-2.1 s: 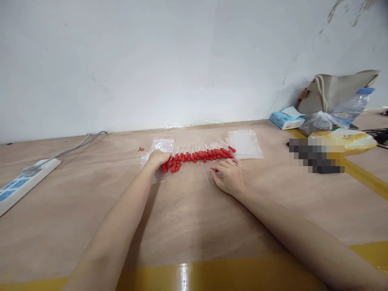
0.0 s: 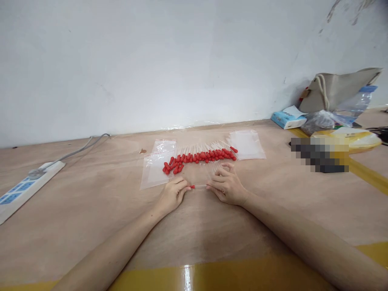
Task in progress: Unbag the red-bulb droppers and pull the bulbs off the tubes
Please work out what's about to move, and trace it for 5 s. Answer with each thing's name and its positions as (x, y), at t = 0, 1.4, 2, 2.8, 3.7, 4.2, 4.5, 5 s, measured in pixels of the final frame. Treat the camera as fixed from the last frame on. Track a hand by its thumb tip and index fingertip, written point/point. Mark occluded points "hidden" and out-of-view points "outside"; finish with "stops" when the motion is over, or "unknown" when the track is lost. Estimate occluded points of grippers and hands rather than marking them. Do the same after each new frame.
red rubber bulb: (192, 188) (165, 167) hidden hidden hidden hidden hidden hidden
red rubber bulb: hidden hidden (175, 157) (188, 166) (196, 186) (196, 187) (195, 185) (170, 162)
clear dropper tube: hidden hidden hidden (200, 159) (207, 186) (207, 186) (206, 185) (214, 166)
left hand: (187, 185)/(187, 191) (164, 162)/(163, 162) (177, 155)/(173, 157) (191, 166)/(192, 168) (198, 189)/(197, 189) (197, 188)/(197, 191) (196, 186)/(196, 191) (169, 165)/(172, 158)
right hand: (212, 184)/(211, 186) (211, 177)/(212, 172) (213, 173)/(213, 173) (215, 172)/(220, 155) (210, 185)/(211, 185) (211, 185)/(209, 183) (213, 183)/(210, 182) (219, 169)/(215, 166)

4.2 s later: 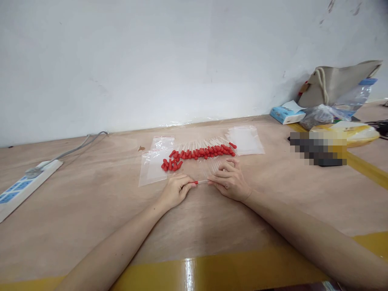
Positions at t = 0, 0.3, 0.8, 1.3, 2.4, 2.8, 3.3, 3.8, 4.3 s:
red rubber bulb: (195, 183) (194, 181) (168, 159) (163, 164) hidden hidden hidden hidden hidden
clear dropper tube: (206, 182) (205, 181) (212, 162) hidden hidden hidden hidden hidden hidden
red rubber bulb: hidden hidden hidden hidden (174, 148) (191, 173) (195, 179) (193, 182) (158, 156)
clear dropper tube: hidden hidden hidden hidden (180, 140) (204, 172) (204, 179) (202, 182) (215, 161)
left hand: (196, 184)/(196, 187) (195, 182)/(195, 187) (168, 162)/(171, 155) (168, 161)/(167, 160) (173, 149)/(169, 151) (187, 177)/(186, 177) (195, 182)/(196, 177) (190, 182)/(191, 183) (159, 160)/(159, 152)
right hand: (210, 181)/(208, 179) (212, 179)/(209, 178) (218, 165)/(213, 162) (211, 171)/(211, 171) (220, 159)/(219, 163) (207, 179)/(204, 165) (206, 180)/(204, 177) (211, 179)/(207, 179) (219, 164)/(216, 163)

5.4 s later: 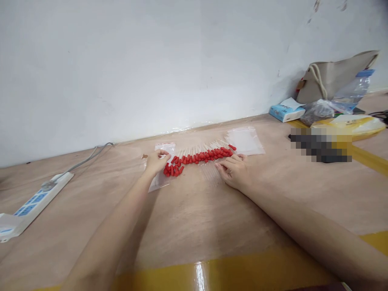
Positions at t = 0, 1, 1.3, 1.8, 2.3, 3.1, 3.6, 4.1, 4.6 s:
red rubber bulb: hidden (182, 173) (187, 183) (191, 185) (192, 189) (174, 173) (163, 164) hidden hidden
clear dropper tube: hidden (196, 167) (202, 182) (203, 184) (205, 188) (224, 162) (219, 164) hidden hidden
left hand: (170, 155)/(168, 155) (187, 172)/(186, 174) (192, 184)/(194, 181) (196, 186)/(197, 185) (196, 189)/(194, 193) (173, 178)/(175, 170) (162, 165)/(159, 165) (176, 163)/(173, 164) (176, 157)/(173, 161)
right hand: (218, 165)/(219, 168) (220, 165)/(220, 154) (210, 182)/(209, 173) (206, 185)/(205, 184) (209, 188)/(208, 188) (229, 164)/(227, 163) (223, 166)/(226, 168) stops

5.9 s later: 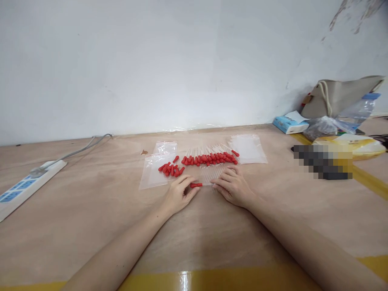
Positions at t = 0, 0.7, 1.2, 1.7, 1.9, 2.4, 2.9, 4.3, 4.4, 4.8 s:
red rubber bulb: (196, 185) (198, 188) (193, 185) (155, 158) (162, 162) (163, 167) hidden hidden hidden hidden
clear dropper tube: (209, 185) (208, 187) (217, 173) (215, 168) (214, 170) hidden hidden hidden hidden hidden
red rubber bulb: hidden hidden hidden hidden hidden hidden (193, 161) (197, 185) (197, 185) (198, 189)
left hand: (198, 188)/(200, 181) (197, 186)/(198, 190) (192, 184)/(195, 188) (155, 161)/(154, 154) (161, 164)/(160, 161) (160, 162)/(162, 162) (201, 160)/(196, 158) (195, 187)/(195, 185) (196, 187)/(197, 184) (200, 190)/(201, 193)
right hand: (215, 185)/(212, 183) (216, 187)/(212, 187) (224, 178)/(220, 175) (221, 173)/(216, 172) (217, 176)/(215, 174) (212, 181)/(214, 176) (217, 173)/(217, 174) (212, 185)/(208, 179) (210, 187)/(207, 183) (211, 191)/(207, 190)

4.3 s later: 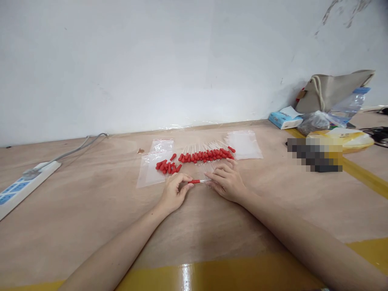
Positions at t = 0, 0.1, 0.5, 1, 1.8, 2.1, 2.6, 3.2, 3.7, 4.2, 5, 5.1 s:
red rubber bulb: (194, 182) (194, 182) (195, 186) (178, 174) (160, 163) (157, 164) hidden hidden hidden hidden hidden hidden
clear dropper tube: (207, 181) (206, 182) (205, 187) (211, 163) hidden hidden hidden hidden hidden hidden hidden hidden
red rubber bulb: hidden hidden hidden hidden hidden hidden (181, 158) (184, 166) (193, 180) (195, 185) (196, 187) (196, 188)
clear dropper tube: hidden hidden hidden hidden hidden hidden hidden (197, 158) (206, 179) (205, 184) stops
left hand: (192, 184)/(192, 182) (193, 184)/(194, 181) (197, 186)/(198, 190) (176, 177)/(181, 170) (158, 162)/(158, 161) (152, 160)/(156, 159) (181, 154)/(176, 160) (182, 169)/(177, 169) (190, 181)/(188, 179) (194, 185)/(195, 185) (193, 188)/(195, 189) (193, 188)/(195, 189)
right hand: (209, 181)/(205, 176) (207, 183)/(204, 179) (208, 187)/(204, 187) (217, 169)/(213, 164) (203, 181)/(206, 174) (211, 170)/(213, 170) (219, 162)/(222, 171) (213, 168)/(220, 149) (205, 180)/(202, 174) (206, 184)/(203, 182) (209, 185)/(202, 185) (209, 185)/(202, 186)

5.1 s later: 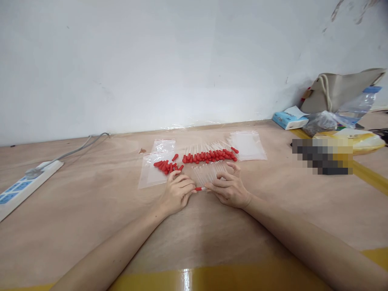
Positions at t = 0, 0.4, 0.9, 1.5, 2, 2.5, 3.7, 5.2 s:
red rubber bulb: (198, 189) (198, 189) (198, 190) (166, 161) (158, 163) hidden hidden hidden
clear dropper tube: (207, 188) (207, 189) (206, 190) (213, 166) hidden hidden hidden hidden
red rubber bulb: hidden hidden hidden hidden hidden hidden (193, 182) (167, 166)
clear dropper tube: hidden hidden hidden hidden hidden hidden (206, 181) (211, 165)
left hand: (195, 190)/(197, 191) (195, 190)/(197, 192) (194, 191)/(196, 192) (165, 166)/(165, 156) (162, 164)/(161, 162) (180, 162)/(178, 160) (187, 184)/(189, 182) (167, 172)/(170, 163)
right hand: (211, 187)/(205, 187) (211, 188)/(205, 188) (212, 191)/(210, 190) (219, 169)/(217, 169) (209, 179)/(209, 174) (206, 185)/(209, 176) (209, 184)/(205, 176) (217, 171)/(211, 165)

